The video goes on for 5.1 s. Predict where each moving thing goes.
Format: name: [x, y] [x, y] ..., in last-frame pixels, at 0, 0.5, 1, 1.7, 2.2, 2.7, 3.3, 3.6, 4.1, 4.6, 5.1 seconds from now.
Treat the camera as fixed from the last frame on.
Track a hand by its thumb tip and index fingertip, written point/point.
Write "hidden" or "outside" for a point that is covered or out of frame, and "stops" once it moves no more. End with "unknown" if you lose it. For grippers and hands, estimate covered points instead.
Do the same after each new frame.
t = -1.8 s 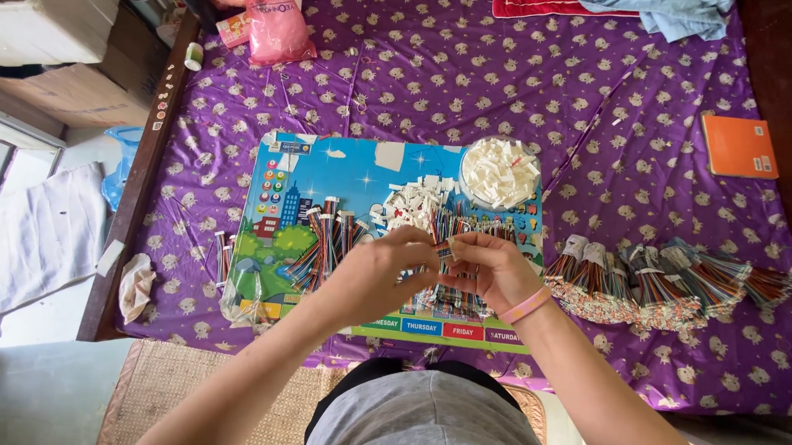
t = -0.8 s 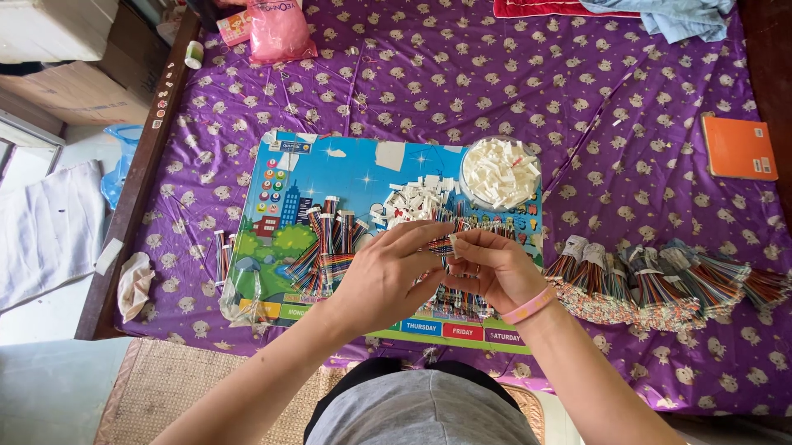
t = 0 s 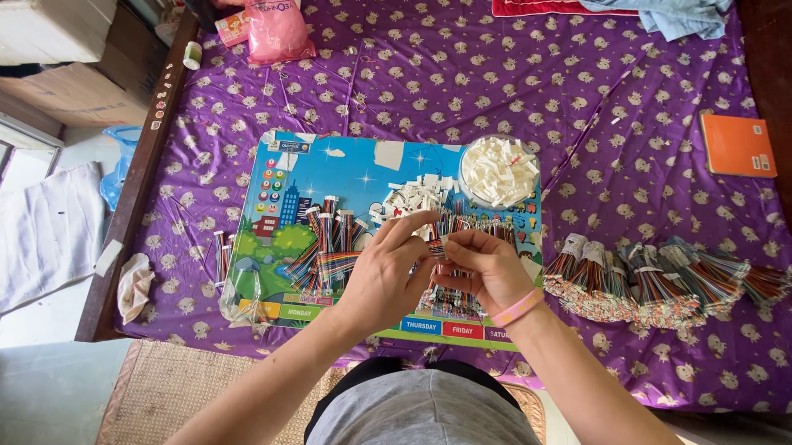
multicolored wire ribbon: [427, 251] [339, 254] hidden hidden hidden hidden hidden hidden hidden hidden hidden
multicolored wire ribbon: hidden hidden hidden hidden hidden hidden hidden [478, 257] [473, 232] [429, 214] [415, 208]
handful of small white connectors: hidden hidden hidden [400, 223] [431, 230] [432, 245] hidden hidden hidden hidden hidden
left hand: [428, 258]/[420, 268] [358, 243]/[359, 248] [329, 248]/[324, 241] [337, 250]/[339, 246] [398, 241]/[400, 229] [414, 246]/[422, 243] [457, 283]/[459, 282] [472, 290]/[463, 293] [473, 273]/[474, 276] [455, 243]/[459, 248] [441, 244]/[440, 255]
right hand: [449, 243]/[444, 242] [407, 245]/[406, 245] [376, 254]/[380, 233] [388, 229]/[389, 231] [435, 204]/[427, 204] [432, 221]/[423, 231] [469, 279]/[485, 300] [478, 281]/[482, 294] [479, 275]/[477, 286] [454, 263]/[451, 270] [450, 254]/[444, 266]

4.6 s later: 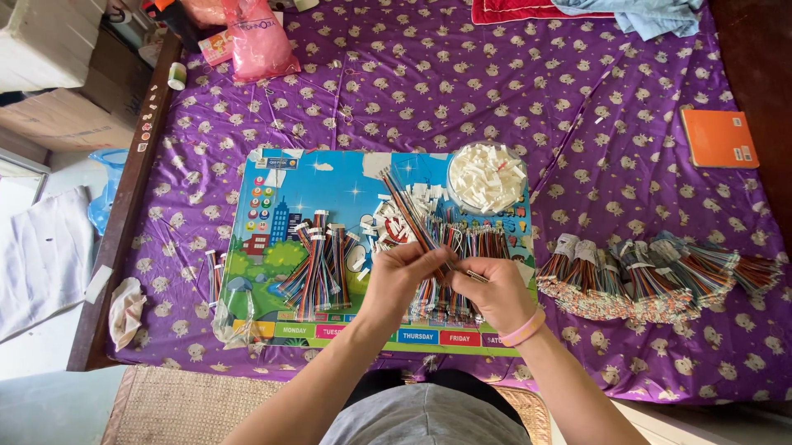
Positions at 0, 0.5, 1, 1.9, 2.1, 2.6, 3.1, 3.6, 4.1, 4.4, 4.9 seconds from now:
multicolored wire ribbon: [421, 227] [407, 223] [408, 218] [410, 297] [409, 299] [406, 299] [396, 290] [389, 299] [368, 297] [366, 299] [362, 301]
handful of small white connectors: hidden hidden hidden hidden hidden hidden [464, 263] [472, 271] [480, 280] [481, 279] [473, 272]
left hand: [448, 255]/[452, 261] [434, 258]/[434, 269] [424, 234]/[436, 238] [436, 256]/[439, 264] [440, 256]/[443, 267] [442, 258]/[447, 277] [422, 254]/[430, 258] [427, 273]/[433, 277] [419, 279]/[422, 284] stops
right hand: [449, 275]/[446, 282] [444, 266]/[439, 279] [440, 271]/[438, 285] [428, 231]/[423, 245] [429, 233]/[425, 245] [433, 233]/[427, 245] [449, 220]/[424, 232] [436, 260]/[420, 247] [444, 262]/[432, 257] [444, 264]/[432, 258] [441, 267]/[432, 263]

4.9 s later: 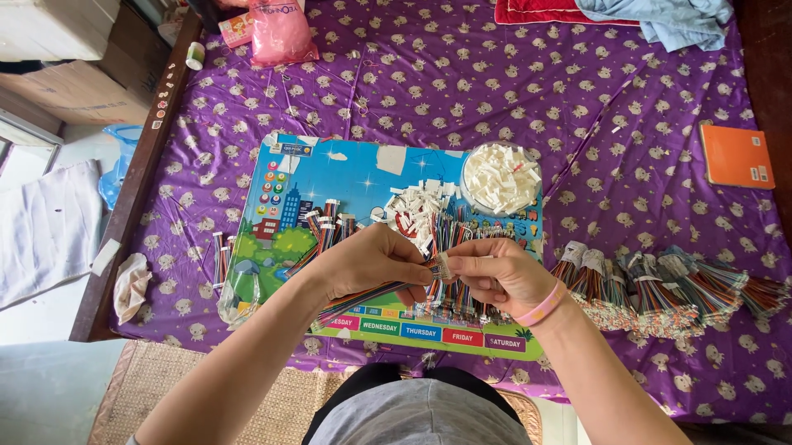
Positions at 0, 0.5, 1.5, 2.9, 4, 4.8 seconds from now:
multicolored wire ribbon: [372, 293] [370, 298] [388, 291] [352, 285] hidden hidden
multicolored wire ribbon: hidden hidden hidden hidden [485, 259] [435, 231]
left hand: [431, 277]/[432, 283] [429, 281]/[430, 288] [422, 282]/[427, 299] [394, 251]/[402, 262] [463, 257]/[482, 282] [449, 244]/[458, 248]
right hand: [454, 265]/[444, 260] [445, 270]/[439, 264] [444, 269]/[439, 267] [454, 254]/[453, 267] [492, 302]/[480, 313] [457, 290]/[451, 296]

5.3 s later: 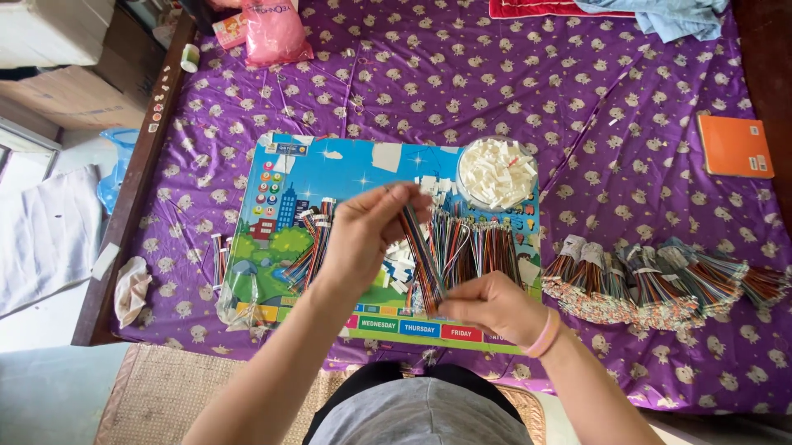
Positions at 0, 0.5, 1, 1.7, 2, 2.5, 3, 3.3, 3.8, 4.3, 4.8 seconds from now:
multicolored wire ribbon: [421, 251] [426, 300] [425, 298] [423, 296] [423, 294] [424, 296] [421, 293] [419, 297] [395, 289] stops
handful of small white connectors: hidden hidden [476, 242] [475, 239] [474, 236] hidden hidden hidden [463, 266] [469, 283] [475, 283]
left hand: [400, 187]/[415, 186] [460, 261]/[464, 266] [459, 255]/[460, 269] [456, 251]/[453, 274] [461, 249]/[456, 272] [456, 247]/[452, 272] [449, 243]/[450, 266] [454, 250]/[464, 258] [429, 250]/[437, 257] [433, 263]/[437, 268] [430, 256]/[435, 256]
right hand: [443, 305]/[433, 306] [449, 232]/[441, 240] [434, 242]/[432, 238] [442, 238]/[436, 238] [438, 236]/[431, 235] [446, 233]/[437, 236] [443, 229]/[433, 237] [429, 231]/[424, 236] [452, 239]/[423, 224] [441, 255]/[432, 250] [447, 267]/[435, 257]

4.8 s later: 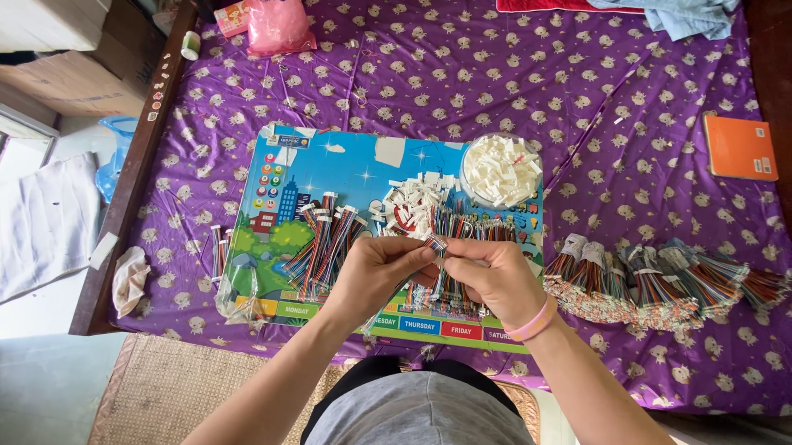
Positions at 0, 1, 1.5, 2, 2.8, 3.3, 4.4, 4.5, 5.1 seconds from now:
multicolored wire ribbon: [396, 289] [379, 294] [377, 293] [379, 294] [387, 286] [393, 286] [397, 282] [399, 283] [401, 288]
handful of small white connectors: [480, 284] [495, 286] [495, 283] [490, 277] [481, 267] [476, 273] hidden hidden hidden
left hand: [435, 256]/[441, 256] [433, 278]/[440, 280] [434, 276]/[439, 279] [430, 273]/[435, 278] [425, 273]/[431, 292] [427, 278]/[430, 300] [417, 254]/[423, 267] [418, 255]/[423, 269] [420, 263]/[422, 278]
right hand: [451, 267]/[440, 257] [456, 267]/[444, 259] [456, 266]/[443, 252] [452, 264]/[441, 256] [445, 268]/[438, 266] [439, 279]/[435, 275] [450, 264]/[442, 259] [451, 266]/[443, 261] [443, 272]/[436, 267]

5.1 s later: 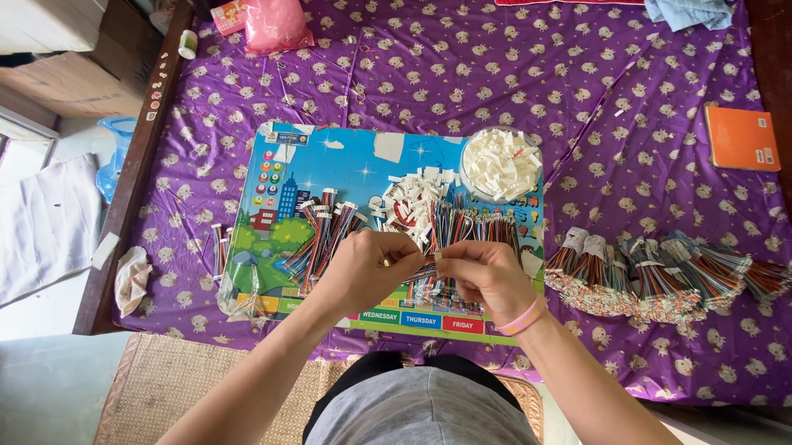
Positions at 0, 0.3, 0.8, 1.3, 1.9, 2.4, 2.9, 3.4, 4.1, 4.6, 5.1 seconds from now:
multicolored wire ribbon: [398, 281] [404, 280] [386, 298] [317, 244] hidden hidden hidden hidden hidden hidden hidden
multicolored wire ribbon: hidden hidden hidden hidden hidden [474, 235] [433, 208] [445, 185] [410, 215] [419, 276] [429, 286]
left hand: [416, 255]/[419, 270] [414, 254]/[419, 272] [418, 261]/[417, 276] [330, 213]/[330, 212] [437, 271]/[435, 276] [466, 258]/[474, 269] [450, 235]/[446, 252] [455, 226]/[463, 248] [388, 156]/[403, 155] [463, 229]/[464, 235] [465, 235]/[454, 255]
right hand: [440, 263]/[433, 259] [437, 265]/[431, 261] [441, 270]/[436, 268] [481, 264]/[481, 280] [491, 295]/[498, 309] [478, 270]/[466, 287] [466, 250]/[446, 268] [450, 249]/[449, 263] [433, 272]/[428, 284] [448, 200]/[441, 213] [447, 210]/[437, 216]

